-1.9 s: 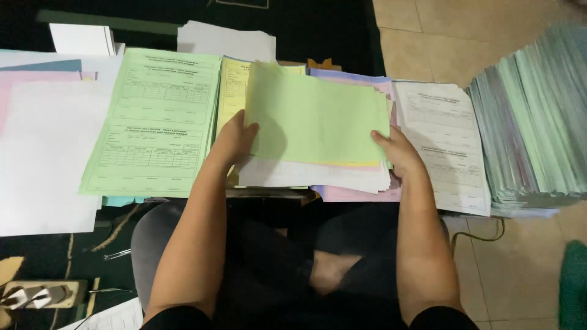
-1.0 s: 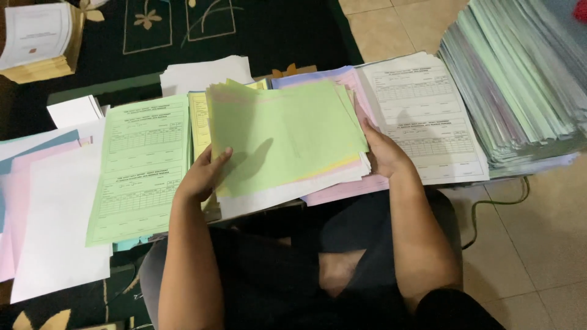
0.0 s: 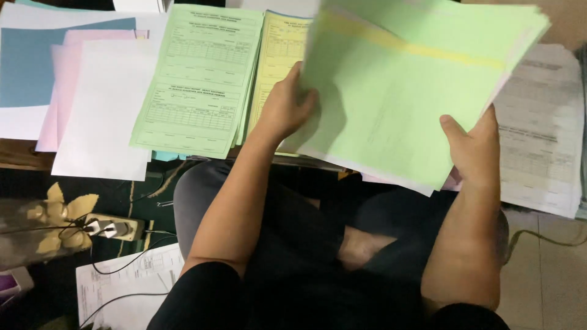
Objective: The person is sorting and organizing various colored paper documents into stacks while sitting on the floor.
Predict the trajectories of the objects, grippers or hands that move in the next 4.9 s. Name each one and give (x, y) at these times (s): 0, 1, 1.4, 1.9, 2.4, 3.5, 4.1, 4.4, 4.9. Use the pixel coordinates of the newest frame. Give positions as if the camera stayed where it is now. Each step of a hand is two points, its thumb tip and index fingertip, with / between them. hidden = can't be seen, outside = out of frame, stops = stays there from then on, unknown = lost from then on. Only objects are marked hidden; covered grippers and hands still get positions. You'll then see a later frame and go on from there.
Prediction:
bundle of multicolored forms: (404, 92) (381, 81) (396, 79) (376, 89) (383, 85) (361, 117) (360, 108) (365, 109) (398, 88)
left hand: (311, 97)/(305, 67) (299, 86)/(300, 57) (296, 87)/(270, 48) (309, 98)/(330, 71) (295, 75)/(274, 46) (302, 86)/(297, 75) (266, 63)/(291, 57) (292, 104)/(287, 60) (313, 93)/(282, 50)
right hand: (449, 123)/(466, 100) (431, 103)/(440, 80) (467, 111)/(498, 77) (409, 112)/(415, 91) (446, 108)/(468, 93) (418, 98)/(434, 88) (430, 100)/(438, 88) (426, 119)/(441, 89) (474, 127)/(523, 86)

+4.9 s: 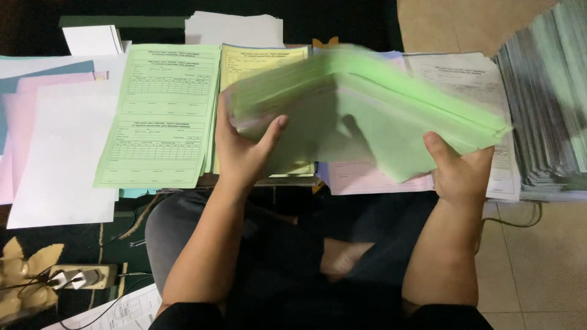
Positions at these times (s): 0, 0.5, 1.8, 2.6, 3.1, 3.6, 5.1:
bundle of multicolored forms: (358, 110) (340, 115) (360, 112) (357, 109) (341, 119) (349, 114) (361, 104)
left hand: (283, 121)/(250, 86) (297, 130)/(312, 103) (275, 119)/(255, 85) (270, 124)/(258, 107) (287, 124)/(303, 105) (281, 118)/(260, 99) (275, 115)/(261, 80)
right hand: (429, 138)/(462, 100) (376, 133)/(375, 109) (425, 137)/(446, 99) (433, 135)/(448, 107) (377, 130)/(379, 109) (415, 125)/(430, 103) (421, 131)/(443, 102)

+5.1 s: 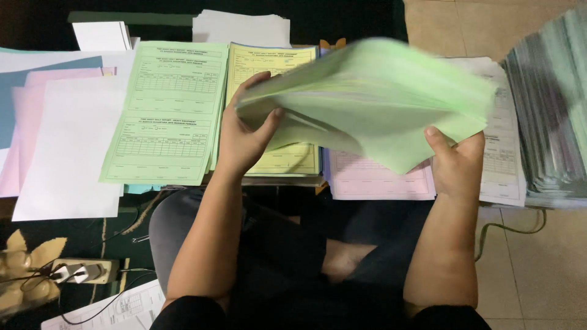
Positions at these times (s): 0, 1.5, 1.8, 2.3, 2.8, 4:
bundle of multicolored forms: (367, 103) (344, 108) (340, 124) (360, 117) (454, 188) outside
blue cover sheet with collated forms: hidden (343, 103) (340, 120) (360, 120) (451, 192) outside
left hand: (281, 111)/(268, 77) (275, 116)/(274, 110) (253, 114)/(268, 115) (294, 130)/(286, 119) (387, 134)/(383, 126) (540, 63)/(517, 42)
right hand: (427, 131)/(449, 102) (428, 119)/(417, 117) (426, 127)/(413, 122) (415, 145)/(428, 120) (527, 246)/(535, 223) outside

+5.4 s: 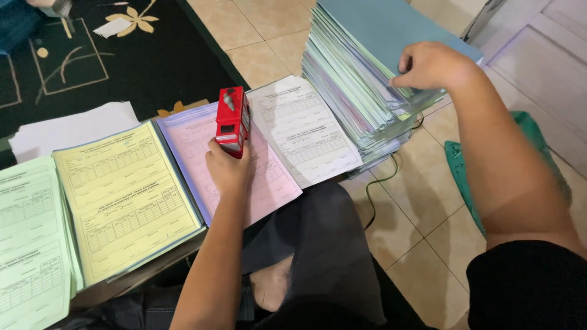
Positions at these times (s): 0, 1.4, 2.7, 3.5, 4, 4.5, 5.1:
bundle of multicolored forms: (394, 41) (413, 54) (453, 44) stops
red toy fire truck: (232, 119) (231, 120) (228, 78) (369, 16) (386, 40) hidden hidden
blue cover sheet with collated forms: (399, 32) (408, 47) (432, 46) (443, 42) (370, 173) (311, 143) (323, 110)
left hand: (246, 143)/(220, 140) (245, 146)/(219, 140) (251, 112)/(229, 116) (388, 41)/(354, 33) (319, 234)/(302, 201) (282, 207)/(290, 190) (311, 183)/(309, 183)
right hand: (396, 86)/(408, 74) (403, 93)/(412, 75) (442, 72)/(439, 63) (461, 70)/(463, 58) (323, 283)/(328, 278) (368, 190)/(372, 185) (330, 161)/(316, 152)

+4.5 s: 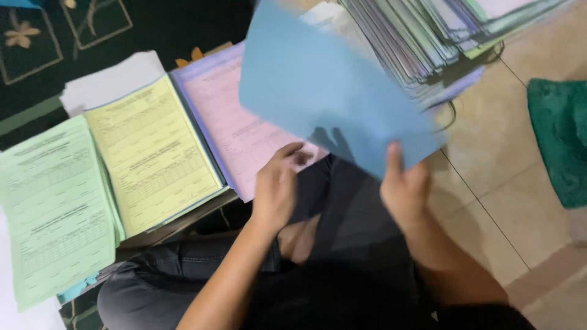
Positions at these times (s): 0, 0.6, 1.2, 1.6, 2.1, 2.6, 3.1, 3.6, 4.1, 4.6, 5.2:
blue cover sheet with collated forms: (330, 92) (348, 51) (330, 70) (313, 51) (237, 114) (107, 118) (125, 146) (120, 133) (63, 191) (81, 135) (348, 37)
left hand: (290, 162)/(303, 144) (331, 135)/(329, 135) (330, 135)/(331, 138) (270, 167)/(250, 156) (251, 181)/(248, 183) (183, 213)/(161, 198) (175, 204)/(164, 205) (104, 240)/(84, 231) (79, 271)/(75, 258) (112, 231)/(94, 222) (350, 129)/(350, 130)
right hand: (390, 146)/(397, 140) (353, 112)/(337, 102) (344, 134)/(336, 113) (376, 86)/(367, 74) (279, 180)/(265, 156) (176, 137)/(146, 133) (175, 183)/(159, 178) (171, 151)/(183, 147) (98, 227)/(98, 225) (135, 129)/(147, 123) (365, 82)/(343, 75)

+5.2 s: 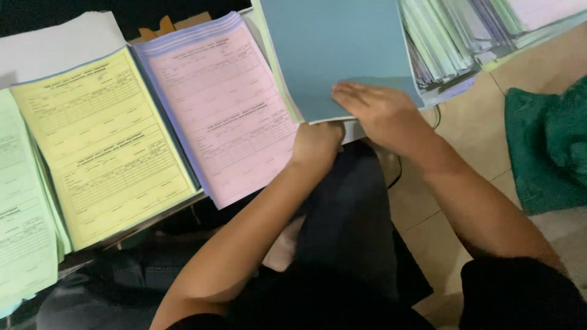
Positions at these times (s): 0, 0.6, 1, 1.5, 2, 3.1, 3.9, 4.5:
blue cover sheet with collated forms: (338, 50) (341, 53) (246, 83) (225, 79) (99, 128) outside outside (368, 55)
left hand: (330, 139)/(330, 140) (328, 121)/(329, 119) (263, 187)/(257, 172) (154, 181)/(141, 172) (134, 214)/(125, 216) (13, 294)/(3, 276) outside (246, 205)/(246, 185)
right hand: (351, 101)/(328, 91) (376, 101)/(378, 101) (273, 136)/(258, 130) (297, 117)/(305, 113) (161, 177)/(138, 172) (39, 247)/(32, 242) (17, 283)/(16, 253) (427, 29)/(435, 9)

